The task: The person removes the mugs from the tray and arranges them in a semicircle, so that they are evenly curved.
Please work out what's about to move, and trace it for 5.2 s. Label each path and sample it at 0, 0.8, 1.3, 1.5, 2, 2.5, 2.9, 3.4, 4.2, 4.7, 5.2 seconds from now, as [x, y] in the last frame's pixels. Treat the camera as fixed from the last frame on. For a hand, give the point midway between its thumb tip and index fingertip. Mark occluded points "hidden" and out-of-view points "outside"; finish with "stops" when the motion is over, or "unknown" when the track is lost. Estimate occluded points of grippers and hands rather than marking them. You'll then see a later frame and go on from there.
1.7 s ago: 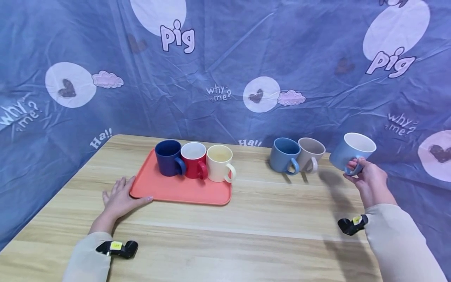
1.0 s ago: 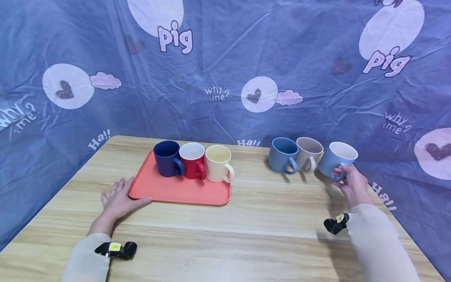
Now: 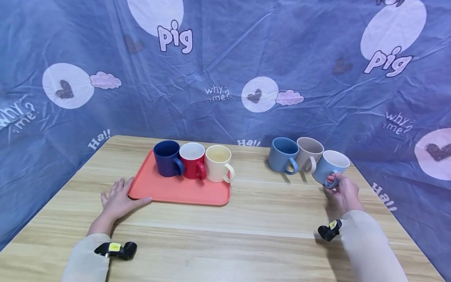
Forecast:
right hand: [343, 173] [340, 173] [343, 174] [351, 173] [359, 159] [346, 146] [317, 141] [279, 145] [243, 164] [230, 168] [228, 167]

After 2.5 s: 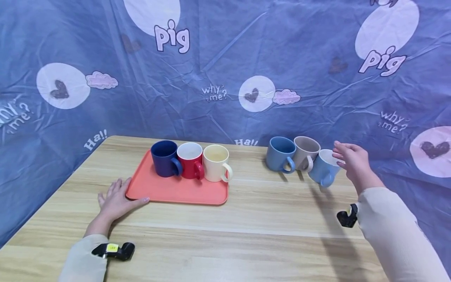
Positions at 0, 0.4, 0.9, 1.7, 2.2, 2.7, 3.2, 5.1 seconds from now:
cream mug: [216, 163] [216, 163] [216, 163] [216, 163] [216, 163] [216, 163] [215, 163] [251, 157]
right hand: [342, 144] [314, 139] [276, 144] [241, 163] [227, 168] [225, 167] [224, 167] [265, 165]

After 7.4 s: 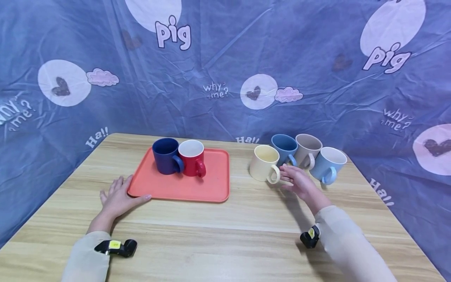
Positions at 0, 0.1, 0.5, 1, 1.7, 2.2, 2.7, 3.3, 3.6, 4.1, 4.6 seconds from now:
red mug with white interior: [192, 157] [192, 157] [192, 157] [192, 157] [192, 157] [192, 157] [192, 158] [196, 163] [196, 165] [197, 169] [207, 159]
right hand: [286, 167] [287, 167] [291, 161] [277, 143] [226, 155] [209, 161] [202, 165] [203, 169] [202, 171] [206, 175] [216, 167]

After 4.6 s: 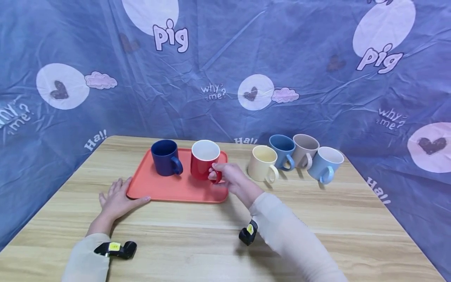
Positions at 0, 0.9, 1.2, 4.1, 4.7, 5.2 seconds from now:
red mug with white interior: [205, 160] [261, 129] [282, 128] hidden [350, 180] [350, 180]
right hand: [215, 167] [271, 136] [294, 132] unknown

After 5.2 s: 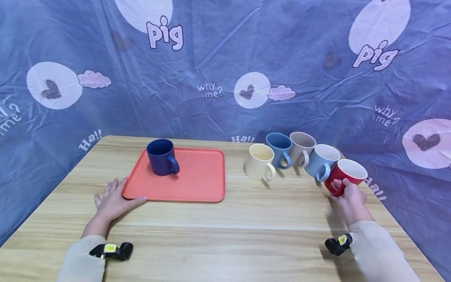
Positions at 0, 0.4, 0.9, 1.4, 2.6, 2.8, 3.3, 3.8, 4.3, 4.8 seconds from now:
navy blue mug: [161, 157] [161, 157] [161, 157] [161, 157] [161, 157] [161, 157] [161, 157] [161, 157] [163, 159] [169, 166]

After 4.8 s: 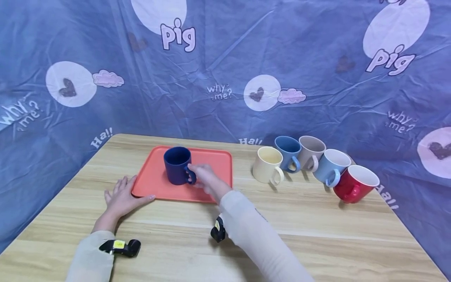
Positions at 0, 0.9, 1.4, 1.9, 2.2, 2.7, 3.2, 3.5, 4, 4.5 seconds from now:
navy blue mug: [178, 165] [181, 169] [191, 168] [214, 160] [230, 159] [244, 166] [251, 174] [253, 178] [258, 182] [260, 182]
right hand: [189, 168] [190, 176] [200, 175] [222, 169] [239, 168] [254, 176] [262, 186] [265, 190] [270, 193] [273, 193]

